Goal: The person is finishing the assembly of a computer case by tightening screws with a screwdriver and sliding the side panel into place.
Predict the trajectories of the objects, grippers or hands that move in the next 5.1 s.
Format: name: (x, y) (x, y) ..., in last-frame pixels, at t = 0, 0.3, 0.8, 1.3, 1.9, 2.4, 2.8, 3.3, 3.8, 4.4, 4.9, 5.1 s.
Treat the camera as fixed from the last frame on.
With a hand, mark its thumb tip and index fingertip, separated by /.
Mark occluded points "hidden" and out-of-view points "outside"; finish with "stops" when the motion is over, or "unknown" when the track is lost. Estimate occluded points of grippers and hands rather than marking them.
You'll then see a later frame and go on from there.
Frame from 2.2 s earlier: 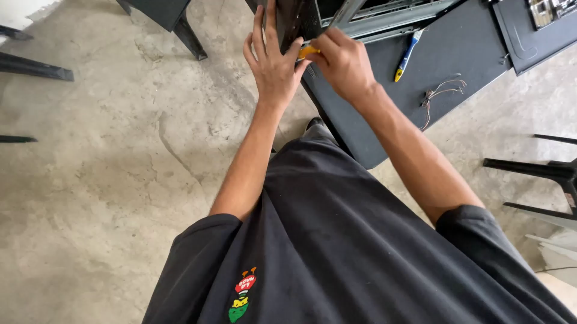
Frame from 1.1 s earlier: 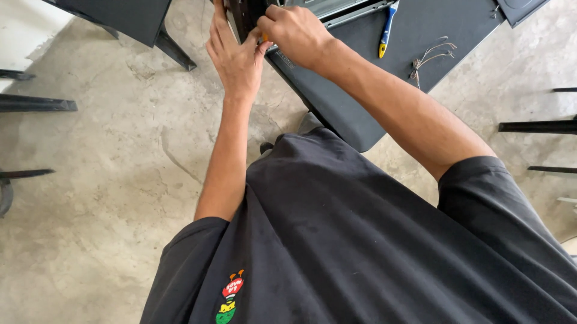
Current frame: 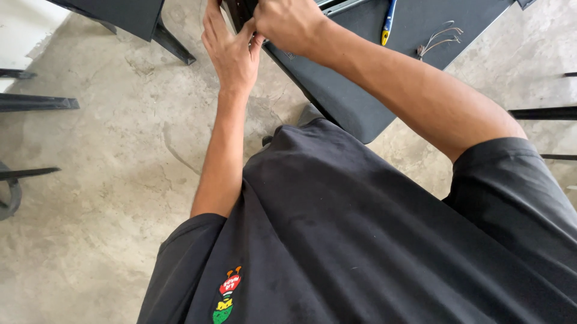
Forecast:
left hand: (266, 24)/(258, 24) (264, 21)/(255, 19) (259, 24)/(251, 31) (268, 24)/(266, 25) (263, 22)/(256, 27) (262, 24)/(260, 14) (258, 25)/(258, 25) (263, 24)/(256, 17) (266, 23)/(256, 18) (266, 23)/(260, 9) (267, 21)/(258, 24) (261, 22)/(256, 22)
right hand: (273, 20)/(275, 22) (270, 26)/(269, 33) (272, 23)/(274, 29) (261, 25)/(281, 24) (263, 26)/(252, 34) (266, 27)/(262, 26) (270, 25)/(259, 18) (265, 29)/(263, 24) (240, 28)/(272, 17) (267, 27)/(258, 27) (257, 22)/(271, 26) (256, 43)/(257, 23)

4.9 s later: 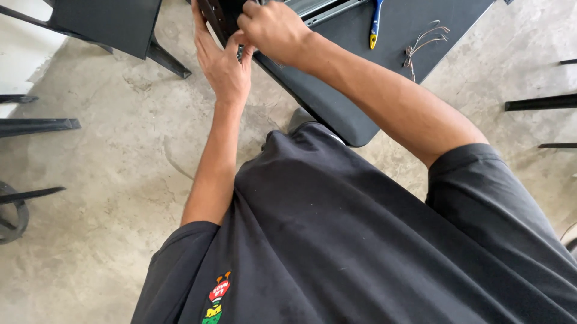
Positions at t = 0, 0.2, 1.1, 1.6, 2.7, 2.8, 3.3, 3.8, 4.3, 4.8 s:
yellow-handled screwdriver: hidden hidden hidden hidden hidden hidden hidden (269, 37) (495, 96) (515, 136)
left hand: (253, 30)/(243, 33) (247, 31)/(241, 31) (251, 31)/(245, 27) (250, 31)/(243, 30) (250, 35)/(244, 31) (240, 39)/(245, 33) (240, 41)/(242, 46) (247, 38)/(243, 27) (301, 55)/(289, 57) outside
right hand: (243, 31)/(256, 34) (244, 51)/(243, 32) (249, 42)/(253, 30) (247, 36)/(252, 31) (258, 33)/(258, 34) (256, 34)/(256, 34) (254, 32)/(257, 46) (270, 29)/(287, 26) (485, 119)/(480, 110) (504, 149)/(497, 144)

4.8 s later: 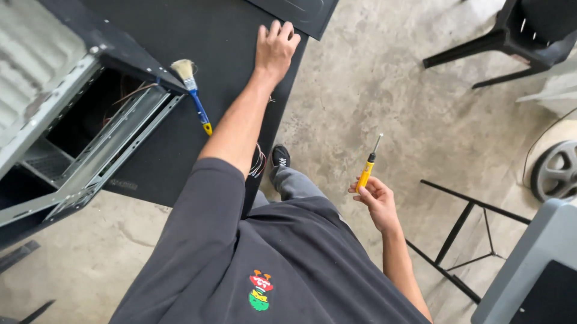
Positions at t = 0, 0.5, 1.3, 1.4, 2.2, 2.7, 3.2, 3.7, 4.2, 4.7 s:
yellow-handled screwdriver: (367, 169) (364, 155) (200, 185) (196, 184) (158, 180) (148, 179) (142, 175) (132, 168) (117, 154) (125, 151)
small metal screw: hidden hidden (160, 174) (155, 174) (144, 159) (138, 150) hidden hidden hidden hidden
left hand: (279, 40)/(289, 45) (306, 45)/(306, 47) (152, 175)/(155, 166) (148, 176)/(150, 168) (145, 156)/(146, 152) (140, 153)/(141, 150) (140, 155)/(139, 150) (155, 151)/(154, 153) (118, 169)/(108, 164) (139, 142)/(141, 143)
right hand: (360, 187)/(357, 179) (362, 175)/(358, 166) (221, 195)/(216, 182) (218, 195)/(213, 184) (175, 193)/(171, 182) (163, 192)/(158, 182) (157, 190)/(153, 177) (143, 177)/(145, 165) (123, 156)/(125, 149) (128, 154)/(137, 146)

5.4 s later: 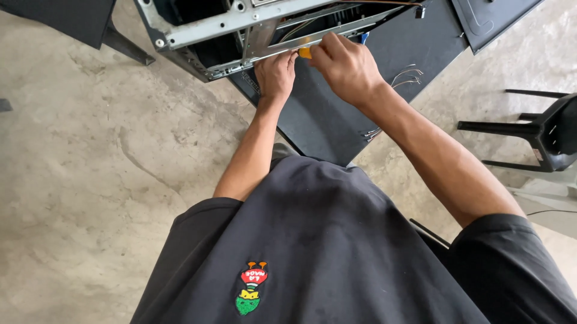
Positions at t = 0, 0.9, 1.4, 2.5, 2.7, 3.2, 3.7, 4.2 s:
right hand: (313, 53)/(327, 58) (305, 56)/(322, 58) (306, 55)/(326, 60) (301, 53)/(332, 52) (312, 54)/(324, 56) (329, 54)/(314, 51) (304, 53)/(335, 48) (326, 49)/(324, 46)

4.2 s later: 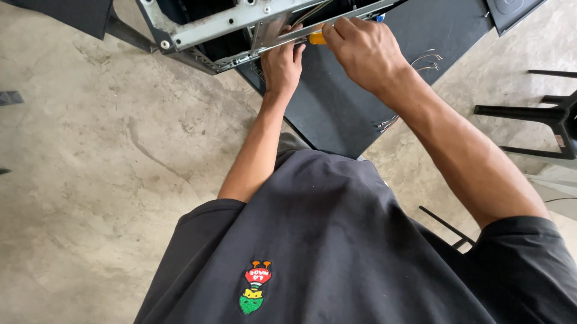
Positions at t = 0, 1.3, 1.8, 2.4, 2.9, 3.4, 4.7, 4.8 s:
yellow-handled screwdriver: (316, 39) (318, 35) (321, 34) (425, 66) (482, 158) (530, 163) (429, 84) (427, 77)
small metal screw: hidden hidden hidden hidden (499, 14) hidden (369, 58) (371, 55)
left hand: (303, 43)/(299, 26) (308, 35)/(303, 34) (309, 39)/(301, 22) (303, 41)/(301, 34) (480, 20)/(478, 16) (518, 19)/(513, 20) (368, 54)/(374, 57) (372, 45)/(376, 51)
right hand: (336, 34)/(334, 31) (319, 22)/(348, 37) (333, 32)/(341, 29) (454, 68)/(454, 69) (505, 168)/(500, 165) (555, 177)/(551, 172) (448, 105)/(456, 95) (441, 97)/(450, 88)

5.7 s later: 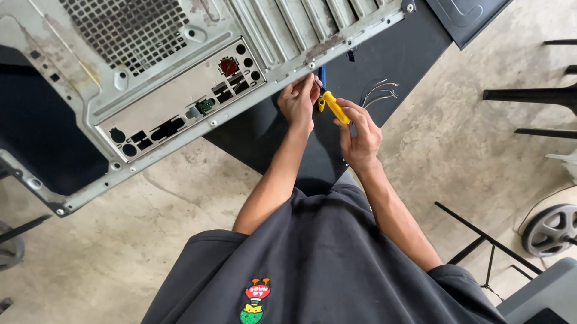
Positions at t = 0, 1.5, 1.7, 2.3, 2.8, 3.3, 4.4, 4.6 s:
yellow-handled screwdriver: (333, 105) (331, 67) (332, 65) (325, 76) (329, 73) (332, 69) (359, 110) (350, 98)
left hand: (312, 73)/(310, 76) (309, 70)/(304, 78) (313, 70)/(303, 68) (313, 61)/(312, 57) (310, 65)/(303, 58) (320, 64)/(309, 58) (313, 65)/(308, 53) (312, 64)/(308, 55)
right hand: (336, 118)/(340, 107) (329, 74)/(338, 65) (337, 66)/(345, 67) (323, 81)/(340, 77) (335, 69)/(347, 70) (322, 64)/(355, 77) (371, 113)/(377, 112) (360, 103)/(368, 97)

